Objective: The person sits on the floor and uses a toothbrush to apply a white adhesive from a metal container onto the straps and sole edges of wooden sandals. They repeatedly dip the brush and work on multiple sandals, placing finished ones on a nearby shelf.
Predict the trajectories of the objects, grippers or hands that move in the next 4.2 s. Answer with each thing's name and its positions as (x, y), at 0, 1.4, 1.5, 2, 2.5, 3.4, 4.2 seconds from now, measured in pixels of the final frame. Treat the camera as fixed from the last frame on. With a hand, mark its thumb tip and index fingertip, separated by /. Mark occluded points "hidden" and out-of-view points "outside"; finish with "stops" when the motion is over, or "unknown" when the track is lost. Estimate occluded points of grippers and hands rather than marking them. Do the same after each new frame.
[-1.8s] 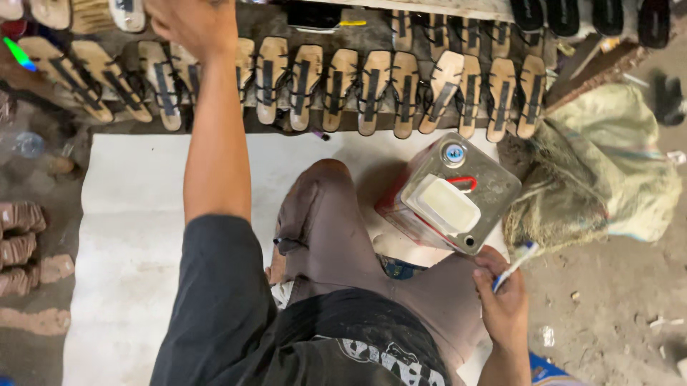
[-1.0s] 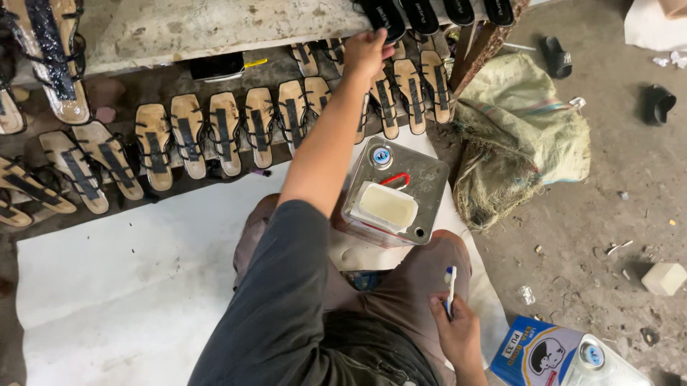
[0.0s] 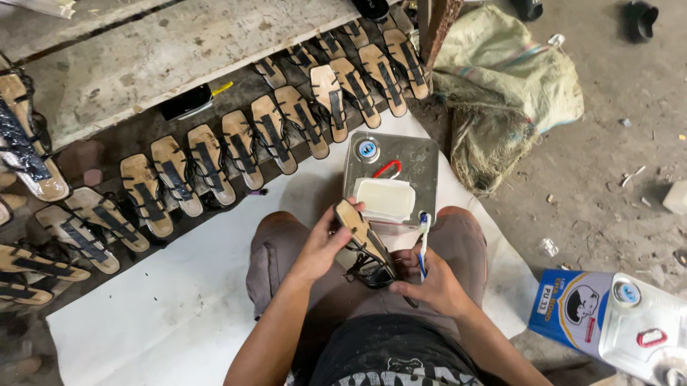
white and blue toothbrush: (423, 247) (403, 245) (396, 252) (396, 253) (397, 262) (401, 261) (402, 236)
tan sandal with black straps: (367, 247) (345, 219) (349, 219) (349, 220) (350, 226) (353, 245) (350, 249)
left hand: (345, 228)/(351, 203) (375, 272)/(338, 243) (379, 273)/(348, 247) (380, 274)/(353, 250) (381, 280)/(353, 251) (386, 294)/(352, 233) (351, 254)/(357, 207)
right hand: (396, 288)/(406, 260) (415, 249)/(410, 239) (407, 257)/(402, 247) (405, 255)/(403, 247) (406, 262)/(404, 256) (410, 263)/(407, 255) (411, 237)/(409, 230)

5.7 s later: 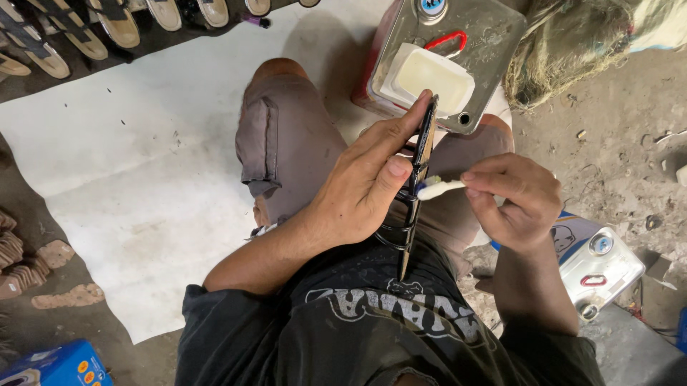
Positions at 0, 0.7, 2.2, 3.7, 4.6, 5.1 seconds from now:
white and blue toothbrush: (453, 186) (460, 149) (442, 180) (435, 222) (455, 159) (468, 105)
tan sandal with black straps: (416, 188) (417, 200) (411, 195) (382, 149) (392, 98) (376, 106)
left hand: (404, 163)/(416, 99) (379, 152)/(421, 124) (391, 151)/(396, 116) (336, 107)/(367, 90) (351, 115)/(398, 96) (347, 124)/(373, 102)
right hand: (471, 180)/(473, 177) (466, 164)/(468, 153) (451, 182)/(455, 175) (449, 220)/(447, 209) (455, 166)/(454, 147) (477, 116)/(474, 111)

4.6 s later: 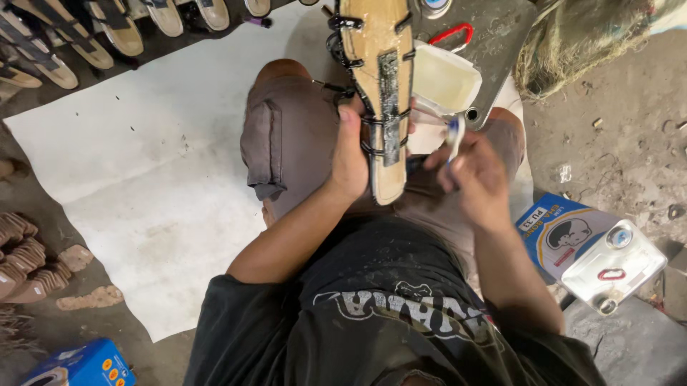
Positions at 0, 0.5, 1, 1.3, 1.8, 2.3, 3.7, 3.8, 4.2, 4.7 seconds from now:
white and blue toothbrush: (452, 150) (464, 93) (451, 140) (445, 154) (433, 172) (440, 173) (424, 185) (426, 181) (419, 187) (402, 230)
tan sandal with black straps: (383, 91) (367, 100) (410, 128) (412, 123) (404, 118) (402, 120) (389, 118) (391, 119) (382, 116) (357, 108)
left hand: (340, 112)/(390, 88) (338, 120)/(365, 96) (383, 149)/(408, 118) (385, 151)/(409, 115) (379, 143)/(399, 102) (376, 149)/(396, 106) (359, 142)/(377, 100) (358, 142)/(378, 99) (342, 132)/(365, 92) (333, 115)/(388, 110)
right hand: (452, 157)/(451, 137) (474, 104)/(471, 99) (459, 147)/(461, 138) (457, 154)/(458, 150) (442, 173)/(445, 170) (452, 175)/(454, 168) (438, 185)/(438, 181) (435, 183)/(436, 179) (427, 193)/(431, 189) (403, 196)/(426, 184)

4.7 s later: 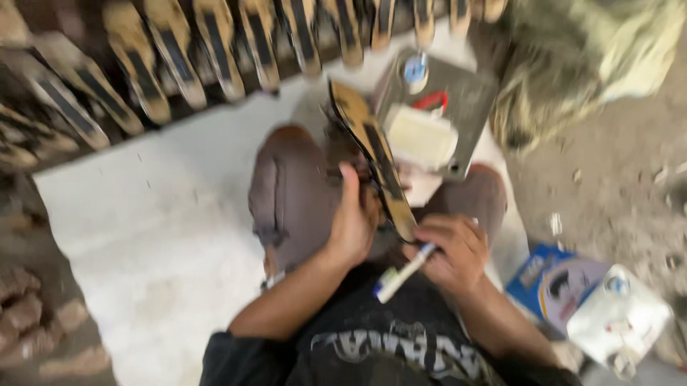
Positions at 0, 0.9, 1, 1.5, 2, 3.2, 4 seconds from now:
white and blue toothbrush: (408, 269) (492, 171) (487, 154) (470, 136) (445, 220) (448, 229) (471, 181)
tan sandal with black straps: (372, 159) outside outside hidden hidden hidden hidden
tan sandal with black straps: hidden (424, 171) (417, 163) (378, 159) (392, 166) (409, 193) (437, 208)
left hand: (349, 165)/(396, 163) (419, 191)/(404, 147) (407, 189)/(391, 148) (386, 190)/(363, 157) (391, 203)/(387, 211) (406, 227)/(401, 197) (421, 231)/(435, 181)
right hand: (409, 238)/(430, 227) (481, 176)/(492, 158) (487, 170)/(497, 153) (477, 142)/(471, 134) (455, 226)/(448, 214) (451, 234)/(450, 225) (477, 192)/(481, 180)

